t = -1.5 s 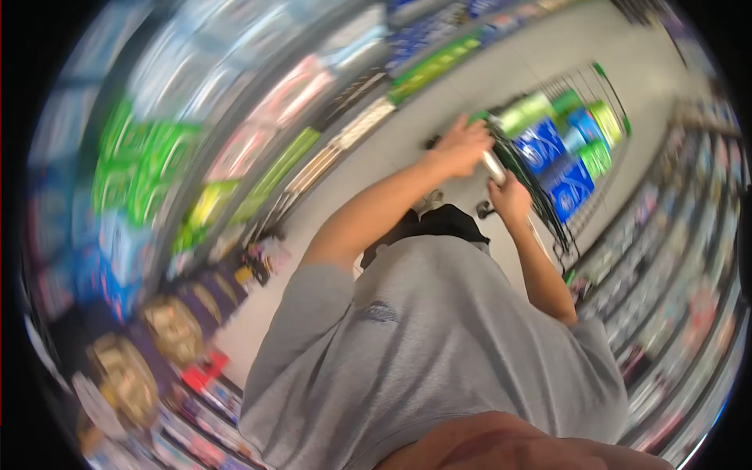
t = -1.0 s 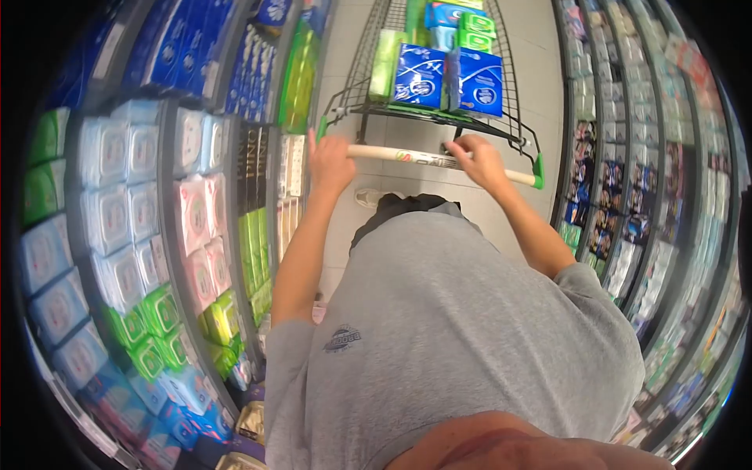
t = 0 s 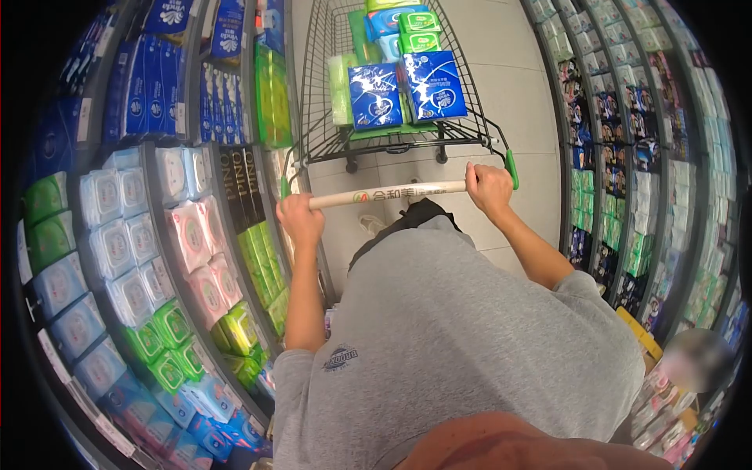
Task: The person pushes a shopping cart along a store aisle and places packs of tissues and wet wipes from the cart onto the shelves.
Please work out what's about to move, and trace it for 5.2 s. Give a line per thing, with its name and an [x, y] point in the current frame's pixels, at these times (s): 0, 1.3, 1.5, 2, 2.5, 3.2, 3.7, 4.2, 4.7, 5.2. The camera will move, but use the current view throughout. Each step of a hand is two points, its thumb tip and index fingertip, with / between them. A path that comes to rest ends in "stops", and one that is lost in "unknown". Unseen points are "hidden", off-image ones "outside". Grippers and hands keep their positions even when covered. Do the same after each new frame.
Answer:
wire shopping cart with green trim: [394, 92] [383, 133] stops
green wet wipes pack: [419, 42] [419, 42] [419, 42] [416, 73] [414, 75] [410, 73] [389, 72] [276, 209] [236, 419] [200, 417]
left hand: [311, 206]/[312, 198] [310, 207]/[310, 190] [354, 134]/[352, 122] [398, 93]/[387, 90] [403, 87]/[393, 85] [402, 78]/[390, 81] [383, 76]/[362, 71] [275, 216]/[252, 189] [246, 418]/[224, 419] [216, 427]/[200, 434]
right hand: [469, 166]/[476, 180] [459, 172]/[464, 176] [452, 123]/[458, 121] [434, 87]/[433, 81] [422, 82]/[434, 73] [422, 76]/[429, 69] [411, 71]/[415, 63] [292, 201]/[286, 158] [246, 415]/[214, 401] [206, 413]/[178, 410]

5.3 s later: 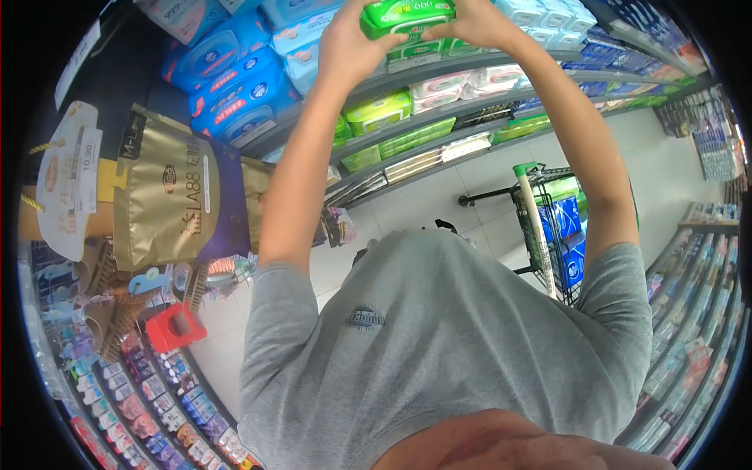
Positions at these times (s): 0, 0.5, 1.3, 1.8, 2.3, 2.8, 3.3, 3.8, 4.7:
left hand: [401, 37]/[376, 1] [416, 32]/[393, 1] [410, 30]/outside [428, 22]/outside [369, 239]/[365, 232] [386, 212]/[384, 215] [516, 236]/[521, 233] [587, 224]/[589, 221] [599, 233]/[596, 226]
right hand: [431, 34]/outside [437, 31]/outside [433, 28]/[447, 6] [430, 29]/[445, 3] [479, 215]/[483, 216] [476, 246]/[477, 244] [503, 279]/[506, 277] [593, 258]/[593, 256] [611, 251]/[617, 246]

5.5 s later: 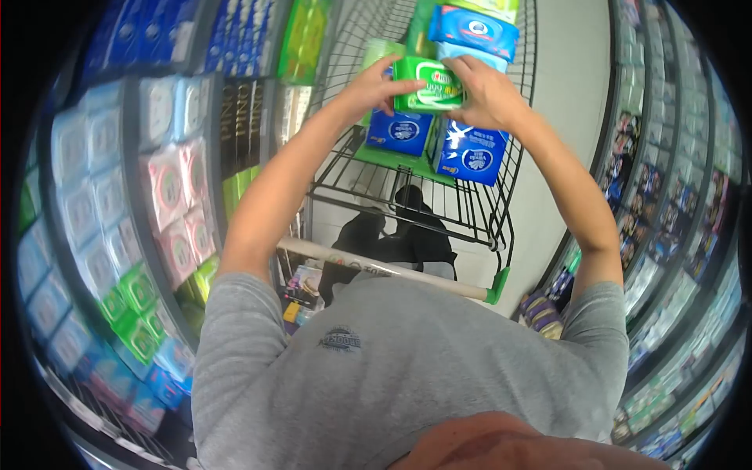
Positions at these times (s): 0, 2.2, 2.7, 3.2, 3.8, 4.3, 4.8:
green wet wipes pack: [428, 85] [126, 309] [113, 303] [113, 302] [113, 290] stops
left hand: [421, 85]/[405, 67] [130, 339]/[113, 339] [126, 330]/[108, 332] [124, 329]/[106, 331] [125, 321]/[107, 324] [122, 322]/[108, 325] [124, 326]/[109, 334]
right hand: [453, 110]/[447, 63] [118, 315]/[101, 313] [114, 314]/[99, 314] [114, 316]/[98, 314] [112, 300]/[96, 304] stops

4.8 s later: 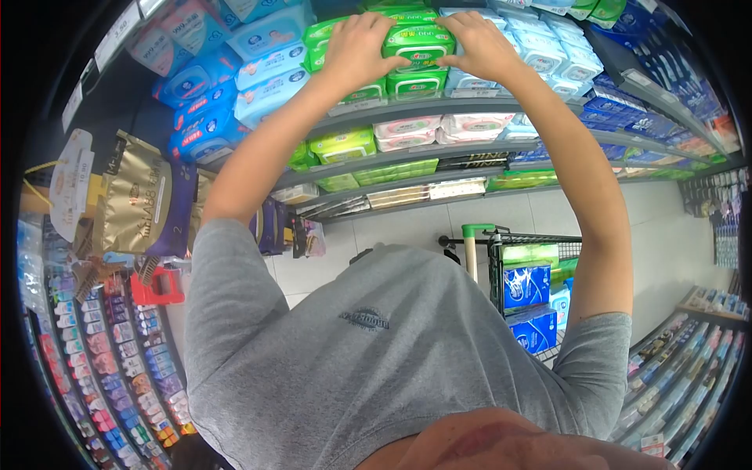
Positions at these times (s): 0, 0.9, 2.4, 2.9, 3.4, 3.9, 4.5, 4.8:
wire shopping cart with green trim: [538, 294] [538, 294] [536, 310] [544, 301] [545, 301] [543, 302] [549, 304] [549, 303]
left hand: [405, 58]/[393, 23] [402, 65]/[399, 23] [485, 257]/[492, 256] [484, 256]/[490, 255] [488, 256]/[482, 256] [487, 258]/[480, 257] [491, 257]/[485, 255] [486, 259]/[477, 253]
right hand: [443, 57]/[437, 20] [424, 67]/[415, 37] [484, 289]/[482, 292] [528, 305]/[530, 305] [504, 308]/[501, 309] [506, 308]/[503, 308] [513, 319]/[511, 323] [514, 333]/[507, 341]

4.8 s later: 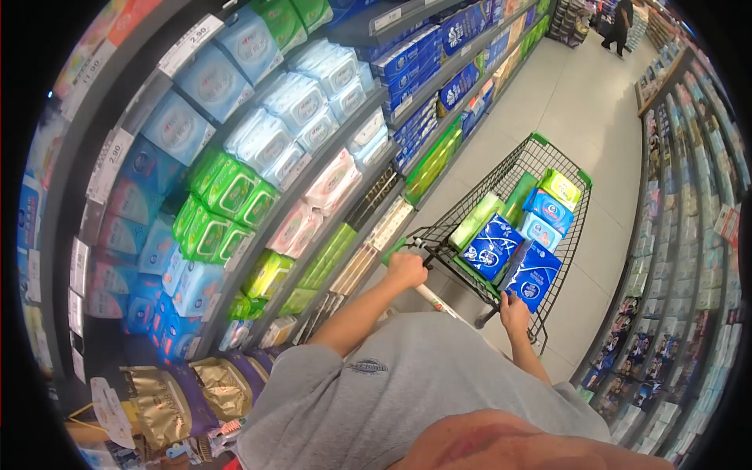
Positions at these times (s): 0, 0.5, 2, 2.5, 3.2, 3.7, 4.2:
wire shopping cart with green trim: [508, 244] [523, 231] [543, 155] [548, 141] [555, 132] [560, 120] [560, 120]
dark blue Vinda tissue multipack: [532, 276] [532, 276] [532, 276] [532, 276] [532, 276] [570, 176] [562, 187]
left hand: [423, 266]/[414, 268] [435, 273]/[424, 265] [497, 171]/[490, 170] [509, 146]/[502, 146] [516, 120]/[513, 122] [584, 135]/[580, 141] [571, 156]/[567, 163]
right hand: [504, 293]/[508, 304] [514, 284]/[517, 293] [557, 193]/[560, 199] [563, 171]/[566, 178] [573, 145]/[576, 149] [577, 129]/[582, 129] [572, 129]/[576, 135]

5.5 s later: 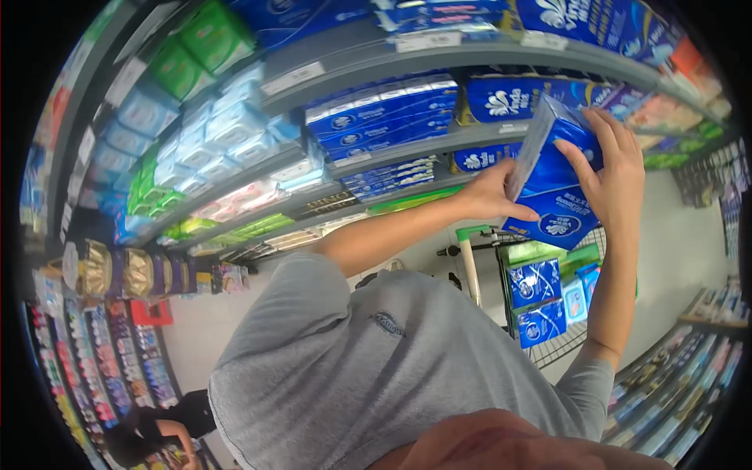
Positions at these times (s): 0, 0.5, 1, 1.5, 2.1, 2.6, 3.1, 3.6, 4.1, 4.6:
dark blue Vinda tissue multipack: [558, 174] [433, 42] [279, 31] [299, 27] [313, 22] [297, 29] [298, 28] [302, 20] stops
left hand: [533, 218]/[525, 175] [373, 165]/[351, 100] [218, 92]/[172, 68] [266, 68]/[229, 50] [281, 63]/[264, 55] [259, 59]/[230, 48] [264, 50]/[226, 22] [320, 102]/[312, 91] [480, 226]/[481, 225] [525, 270]/[523, 258]
right hand: [569, 144]/[592, 116] [423, 129]/[443, 43] [262, 43]/outside [293, 28]/outside [303, 21]/outside [327, 19]/outside outside [357, 71]/[368, 58] [532, 326]/[531, 331] [540, 297]/[533, 303]

